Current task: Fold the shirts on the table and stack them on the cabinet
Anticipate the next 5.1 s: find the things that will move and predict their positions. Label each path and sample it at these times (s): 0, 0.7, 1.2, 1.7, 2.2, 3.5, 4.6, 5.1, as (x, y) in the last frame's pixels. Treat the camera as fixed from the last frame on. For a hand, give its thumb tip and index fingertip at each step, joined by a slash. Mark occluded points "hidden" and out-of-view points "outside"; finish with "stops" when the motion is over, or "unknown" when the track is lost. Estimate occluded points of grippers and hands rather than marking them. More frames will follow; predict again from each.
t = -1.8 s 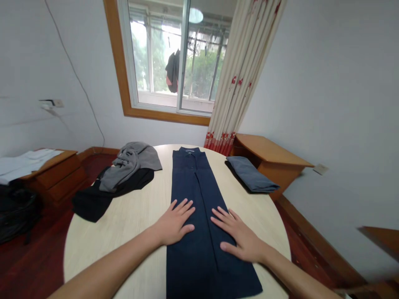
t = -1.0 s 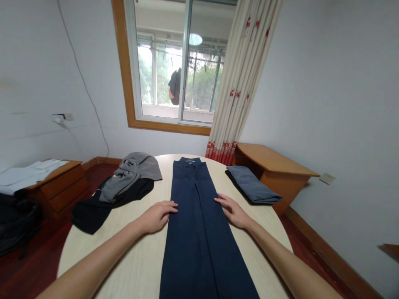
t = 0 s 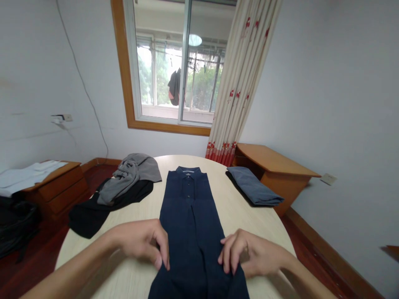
navy collared shirt: (193, 233) (189, 198) (187, 209) (187, 208) (185, 206) (185, 206) (188, 208) (186, 203)
left hand: (168, 258)/(167, 265) (169, 214)/(164, 208) (168, 221)/(166, 214) (183, 213)/(181, 205) (184, 192)/(178, 182) (184, 226)/(185, 208) (162, 216)/(165, 217) (166, 211)/(164, 197)
right hand: (232, 266)/(233, 274) (209, 215)/(212, 213) (211, 220)/(214, 218) (201, 206)/(200, 200) (184, 188)/(187, 179) (188, 217)/(189, 203) (215, 217)/(213, 216) (209, 210)/(210, 202)

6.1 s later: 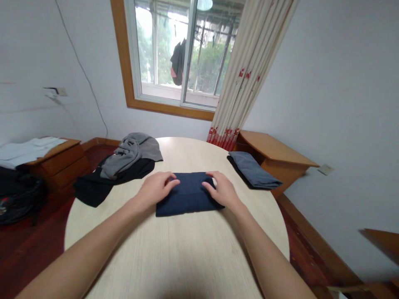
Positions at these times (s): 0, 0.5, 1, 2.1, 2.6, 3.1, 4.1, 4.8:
navy collared shirt: (190, 193) (186, 193) (193, 194) (181, 199) (239, 176) (250, 165) stops
left hand: (179, 187)/(176, 183) (179, 190)/(175, 177) (181, 212)/(185, 187) (175, 179)/(178, 171) (177, 180)/(183, 176) (176, 179)/(184, 184) (157, 165)/(162, 170) (147, 158)/(146, 161)
right hand: (204, 186)/(204, 177) (194, 185)/(196, 175) (204, 183)/(207, 181) (195, 186)/(195, 176) (245, 158)/(242, 156) (263, 143)/(266, 142) (204, 189)/(205, 182) (204, 187)/(205, 179)

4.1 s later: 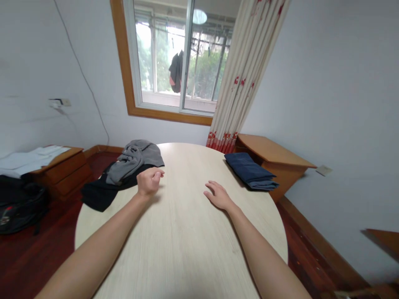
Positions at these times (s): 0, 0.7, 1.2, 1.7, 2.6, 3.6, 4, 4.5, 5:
gray printed T-shirt: (135, 159) (136, 157) (166, 180) (206, 175) (203, 182) (198, 185) (194, 183) (193, 184) (174, 227)
black garment: (106, 190) (106, 190) (106, 190) (135, 194) (136, 175) (127, 171) stops
left hand: (160, 170)/(164, 175) (150, 164)/(149, 166) (188, 193)/(191, 191) (184, 195)/(184, 179) (154, 178)/(153, 168) (182, 195)/(187, 190) (175, 181)/(179, 183) (129, 167)/(131, 167) unknown
right hand: (205, 192)/(205, 185) (205, 190)/(205, 183) (197, 193)/(195, 181) (241, 172)/(243, 168) (215, 188)/(228, 169) (212, 188)/(214, 172) (211, 187)/(214, 171) (265, 174)/(244, 163) (210, 189)/(208, 180)

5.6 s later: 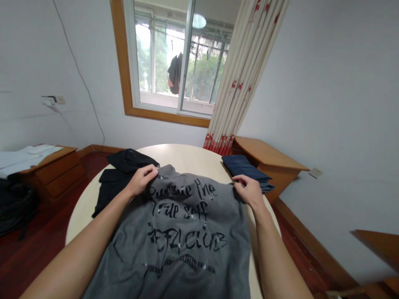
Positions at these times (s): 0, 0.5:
left hand: (159, 171)/(156, 178) (161, 195)/(171, 175)
right hand: (236, 182)/(233, 183) (213, 193)/(209, 183)

